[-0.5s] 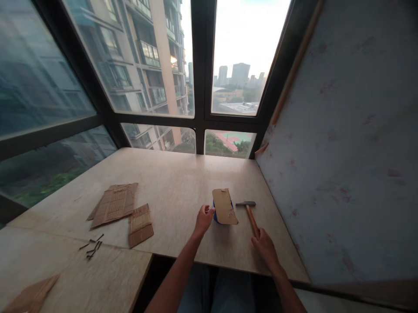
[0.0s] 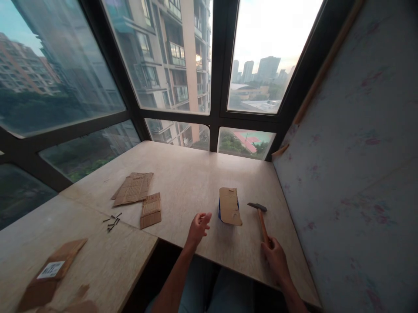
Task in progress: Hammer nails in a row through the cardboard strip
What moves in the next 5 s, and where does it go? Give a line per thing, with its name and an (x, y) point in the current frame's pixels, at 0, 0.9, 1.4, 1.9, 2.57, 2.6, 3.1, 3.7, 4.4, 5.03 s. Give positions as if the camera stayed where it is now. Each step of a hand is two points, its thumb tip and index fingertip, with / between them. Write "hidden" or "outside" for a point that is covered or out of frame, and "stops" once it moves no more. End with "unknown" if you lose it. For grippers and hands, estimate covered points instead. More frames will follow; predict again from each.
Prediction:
wooden-handled hammer: (263, 224) hidden hidden hidden (262, 230) (262, 230) (262, 232) (261, 234) stops
smooth cardboard strip with rounded corners: (229, 206) (142, 241) (135, 244) stops
small dark nail: hidden hidden hidden (106, 233) (93, 242) (95, 241) (113, 245) (114, 245) (99, 255) (119, 255)
left hand: (209, 213)/(207, 217) (134, 257)/(142, 265) (92, 254)/(96, 252) (110, 233)/(112, 230) (88, 237)/(90, 239) (90, 237)/(93, 238) (112, 241)/(115, 234) (119, 242)/(115, 237) (101, 247)/(106, 249) (119, 246)/(119, 246)

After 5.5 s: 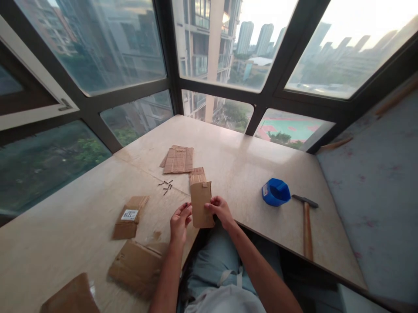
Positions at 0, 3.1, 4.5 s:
smooth cardboard strip with rounded corners: (202, 204) (274, 215) (276, 211)
small dark nail: (188, 206) hidden (260, 202)
left hand: (192, 207)/(188, 203) (271, 205)/(264, 202) (266, 204)/(259, 200)
right hand: (206, 204)/(212, 203) (388, 258)/(357, 232) (287, 215)/(285, 210)

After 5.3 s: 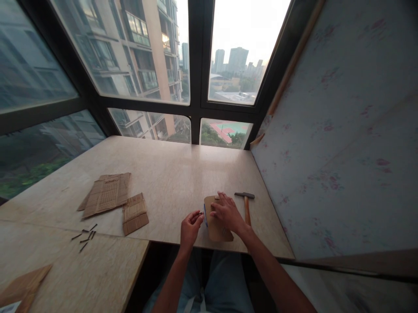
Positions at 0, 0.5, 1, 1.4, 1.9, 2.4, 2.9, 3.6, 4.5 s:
smooth cardboard strip with rounded corners: (217, 219) (217, 218) (210, 220) (210, 220) (210, 220) (210, 220) (210, 218) (213, 203) (211, 205)
small dark nail: (201, 214) (202, 211) (195, 206) (199, 196) (206, 196) (204, 198) (200, 221) (202, 210) (196, 213)
left hand: (205, 216)/(201, 212) (205, 214)/(202, 210) (198, 207)/(196, 204) (202, 197)/(200, 197) (208, 196)/(208, 196) (206, 200)/(205, 200) (203, 221)/(201, 221) (205, 211)/(205, 210) (198, 214)/(199, 213)
right hand: (212, 213)/(210, 206) (219, 205)/(221, 195) (224, 210)/(225, 205) (247, 213)/(252, 209) (247, 218)/(247, 212) (246, 217)/(247, 212) (234, 227)/(233, 224) (218, 216)/(223, 215) (215, 223)/(215, 216)

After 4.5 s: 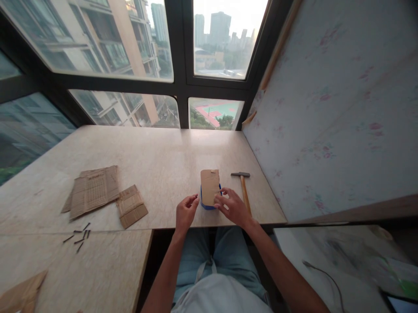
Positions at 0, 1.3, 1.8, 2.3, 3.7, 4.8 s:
small dark nail: (197, 197) (197, 202) (217, 196) stops
left hand: (199, 198)/(200, 197) (200, 202)/(201, 200) (218, 199)/(218, 200) (216, 197)/(216, 196) (216, 199)/(217, 197) (217, 200)/(219, 199)
right hand: (217, 204)/(215, 197) (218, 209)/(213, 202) (239, 207)/(236, 199) (226, 206)/(225, 201) (225, 207)/(222, 200) (230, 204)/(230, 193)

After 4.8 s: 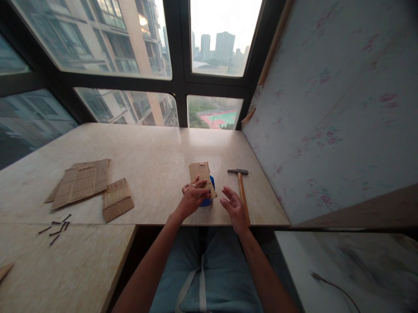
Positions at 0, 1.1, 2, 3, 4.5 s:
wooden-handled hammer: (242, 191) (242, 191) (242, 191) (245, 190) (233, 203)
right hand: (222, 199)/(224, 188) (218, 195)/(217, 200) (217, 196)/(216, 201) (242, 197)/(243, 194) (241, 221)/(235, 215)

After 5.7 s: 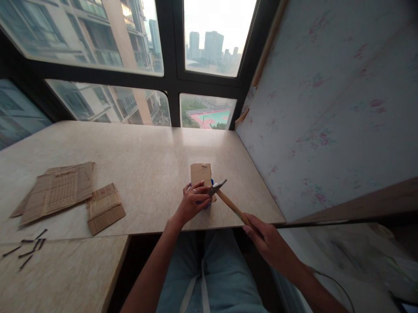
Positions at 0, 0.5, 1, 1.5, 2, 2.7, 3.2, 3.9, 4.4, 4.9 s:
wooden-handled hammer: (234, 208) (235, 204) (233, 208) (233, 208) (233, 208) (234, 208) (233, 208) (229, 200) (227, 195) (223, 195)
left hand: (209, 199)/(211, 201) (209, 199)/(212, 199) (209, 198)/(211, 200) (210, 198)/(211, 200) (203, 199)/(205, 191) (210, 198)/(212, 198) (210, 198)/(212, 199) (205, 202)/(206, 187) (195, 197)/(193, 187) (195, 199)/(194, 190)

